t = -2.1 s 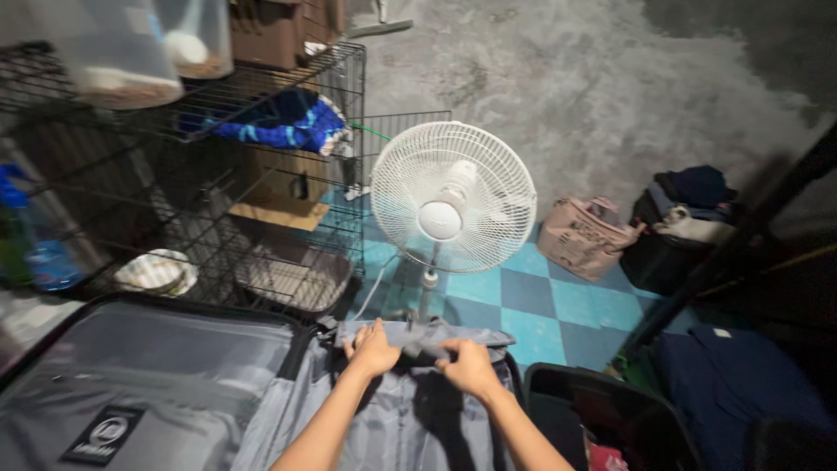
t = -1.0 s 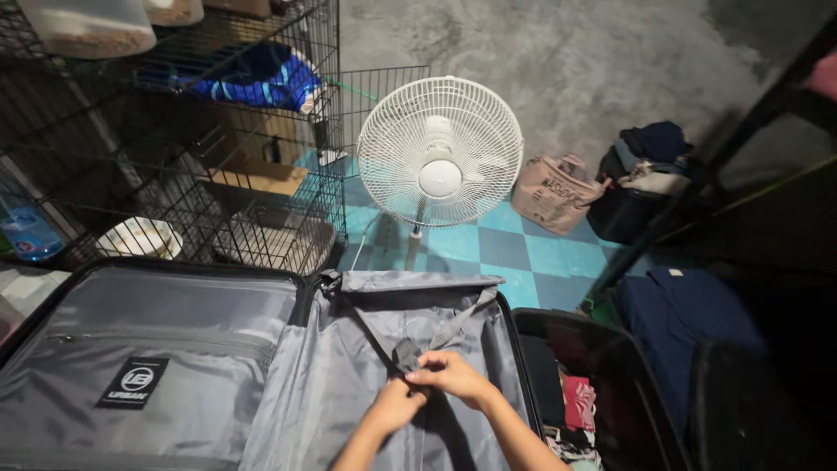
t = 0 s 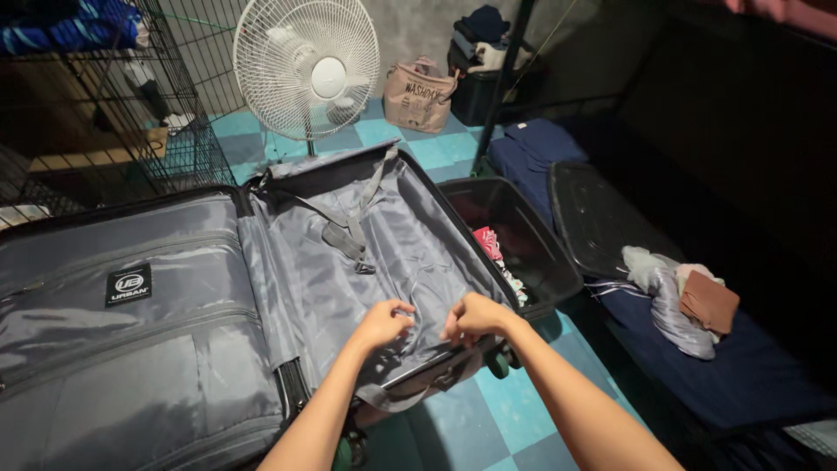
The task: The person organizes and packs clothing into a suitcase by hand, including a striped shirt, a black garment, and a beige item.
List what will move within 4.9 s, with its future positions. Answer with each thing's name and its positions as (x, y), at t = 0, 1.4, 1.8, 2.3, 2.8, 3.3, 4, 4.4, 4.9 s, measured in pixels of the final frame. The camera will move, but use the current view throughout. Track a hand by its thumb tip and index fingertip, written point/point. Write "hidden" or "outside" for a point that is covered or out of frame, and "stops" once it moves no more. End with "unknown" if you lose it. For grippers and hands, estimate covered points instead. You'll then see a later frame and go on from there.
gray cross straps with buckle: (356, 249) (395, 279) (386, 260) (386, 281) (385, 297) (391, 288) (389, 290) (389, 291) (384, 295)
left hand: (409, 322)/(412, 312) (449, 351)/(475, 311) (403, 257)/(398, 262) (374, 277)/(369, 268) (388, 276)/(381, 269) (391, 257)/(389, 250) (392, 257)/(391, 254) (389, 259)/(387, 262) (313, 188)/(297, 185)
right hand: (450, 337)/(451, 337) (475, 300)/(469, 303) (411, 272)/(412, 255) (404, 270)/(406, 277) (403, 291)/(404, 293) (412, 276)/(409, 276) (408, 273)/(404, 276) (408, 273)/(403, 271) (405, 179)/(406, 169)

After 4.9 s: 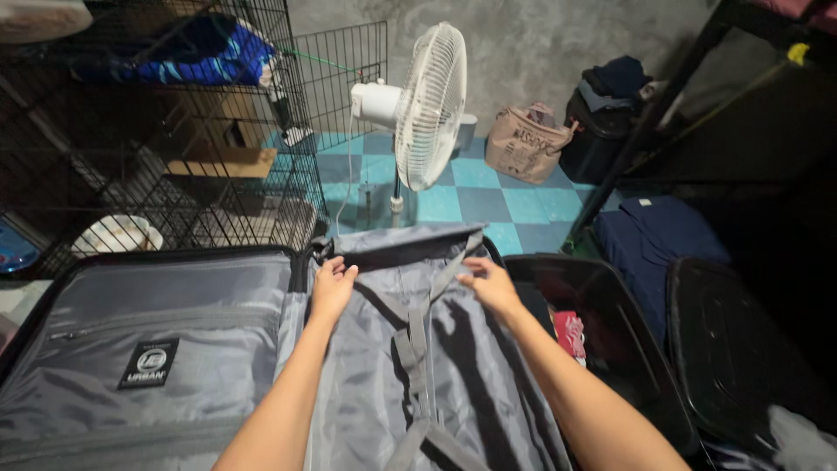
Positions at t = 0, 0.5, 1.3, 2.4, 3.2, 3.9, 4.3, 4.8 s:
gray fabric compression panel: (405, 239) (413, 239) (411, 258) (413, 337) (405, 400) (404, 430) stops
left hand: (354, 268)/(340, 259) (348, 240)/(327, 239) (348, 251)/(352, 238) (347, 350)/(359, 336) outside/(338, 466) (517, 466)/(513, 444) (503, 457)/(500, 448) (511, 452)/(510, 446)
right hand: (459, 278)/(464, 263) (476, 233)/(495, 223) (492, 258)/(501, 251) (529, 351)/(526, 330) (547, 455)/(532, 432) outside outside outside

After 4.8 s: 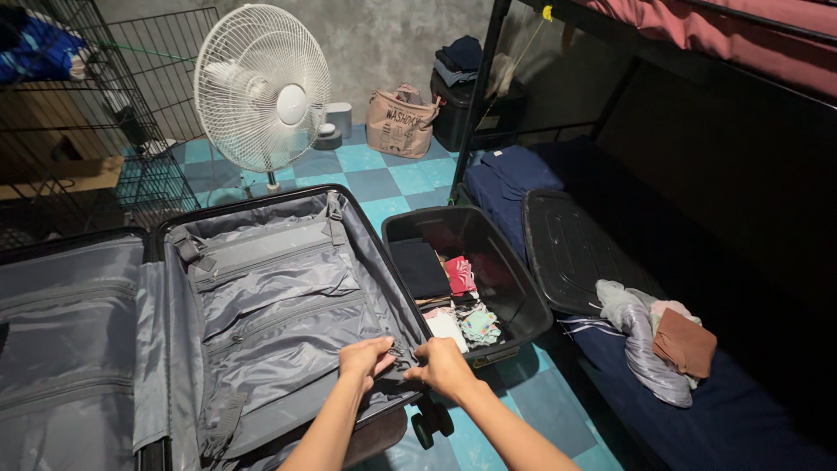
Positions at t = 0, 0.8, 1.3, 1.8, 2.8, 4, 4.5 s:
gray fabric compression panel: (285, 327) (290, 324) (300, 305) (319, 309) stops
left hand: (390, 342)/(390, 339) (397, 344)/(398, 345) (290, 366)/(284, 359) (245, 452)/(217, 435) (243, 451)/(222, 450) (253, 444)/(224, 431) (236, 429)/(232, 451)
right hand: (406, 377)/(418, 353) (403, 371)/(416, 348) (360, 366)/(365, 345) (240, 425)/(253, 423) (241, 413)/(253, 401) (257, 427)/(254, 420) (258, 429)/(252, 424)

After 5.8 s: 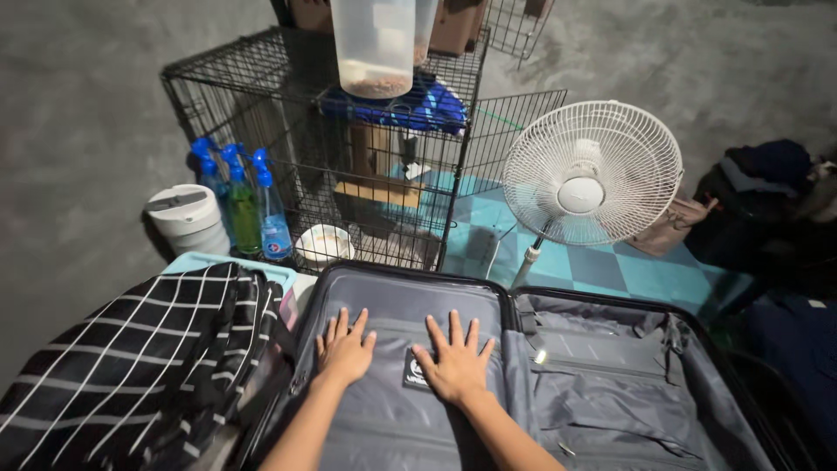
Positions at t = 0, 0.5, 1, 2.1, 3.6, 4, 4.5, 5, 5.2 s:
left hand: (372, 331)/(361, 307) (375, 318)/(366, 297) (403, 399)/(390, 363) outside (315, 373)/(315, 365) (315, 327)/(321, 318) (327, 313)/(327, 304) (379, 306)/(371, 283) (407, 312)/(395, 292)
right hand: (415, 351)/(431, 319) (411, 338)/(432, 312) (450, 416)/(450, 380) outside (322, 386)/(315, 377) (323, 350)/(325, 350) (337, 297)/(330, 295) (407, 288)/(411, 284) (471, 299)/(475, 298)

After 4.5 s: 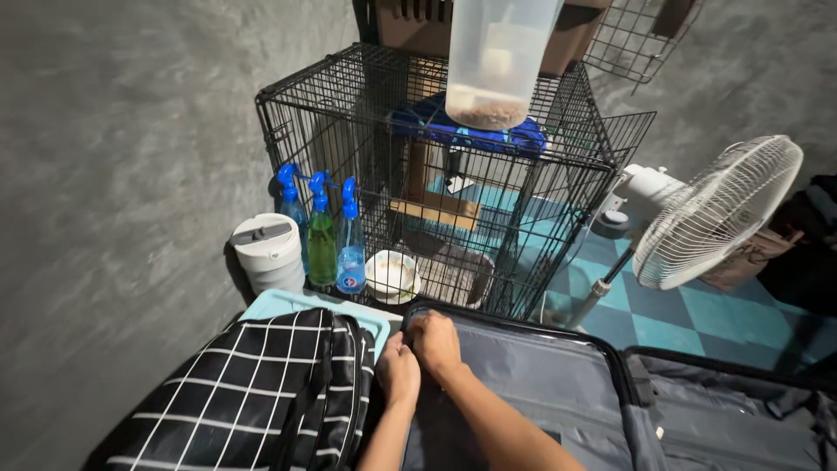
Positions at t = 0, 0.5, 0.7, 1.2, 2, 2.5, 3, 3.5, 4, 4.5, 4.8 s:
gray zippered suitcase divider with logo: (523, 412) (523, 412) (523, 412) (523, 412) (523, 412) (523, 412) (523, 412) outside outside outside outside
left hand: (404, 344)/(401, 333) (467, 343)/(455, 316) (500, 354)/(483, 328) (466, 376)/(455, 347) (391, 459)/(389, 445) outside outside outside outside outside outside
right hand: (420, 330)/(411, 327) (491, 321)/(495, 317) (564, 338)/(568, 337) (510, 368)/(514, 356) outside/(408, 458) outside/(396, 470) outside outside outside outside outside

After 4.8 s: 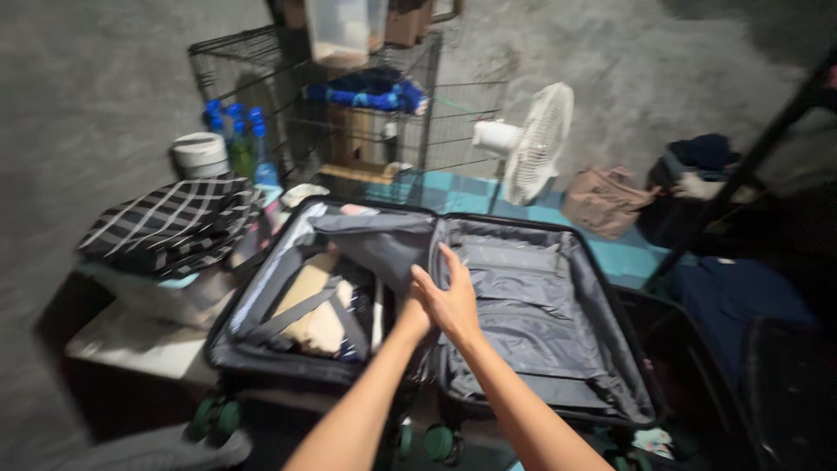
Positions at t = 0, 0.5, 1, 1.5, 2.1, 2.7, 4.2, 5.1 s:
gray zippered suitcase divider with logo: (386, 246) (481, 281) (491, 294) stops
navy and white striped shirt: (381, 314) (381, 314) (381, 314) (381, 314) (381, 314) (381, 314) (429, 301) (409, 221)
left hand: (441, 291)/(436, 287) (519, 329)/(507, 300) (482, 307)/(477, 295) (333, 289)/(333, 265) (340, 260)/(337, 269) (346, 288)/(332, 278) (421, 277)/(415, 288) (390, 207)/(404, 219)
right hand: (419, 274)/(446, 248) (559, 341)/(583, 330) (505, 315)/(511, 300) (385, 289)/(383, 279) (353, 265)/(358, 267) (352, 282)/(351, 281) (432, 279)/(438, 278) (439, 222)/(436, 217)

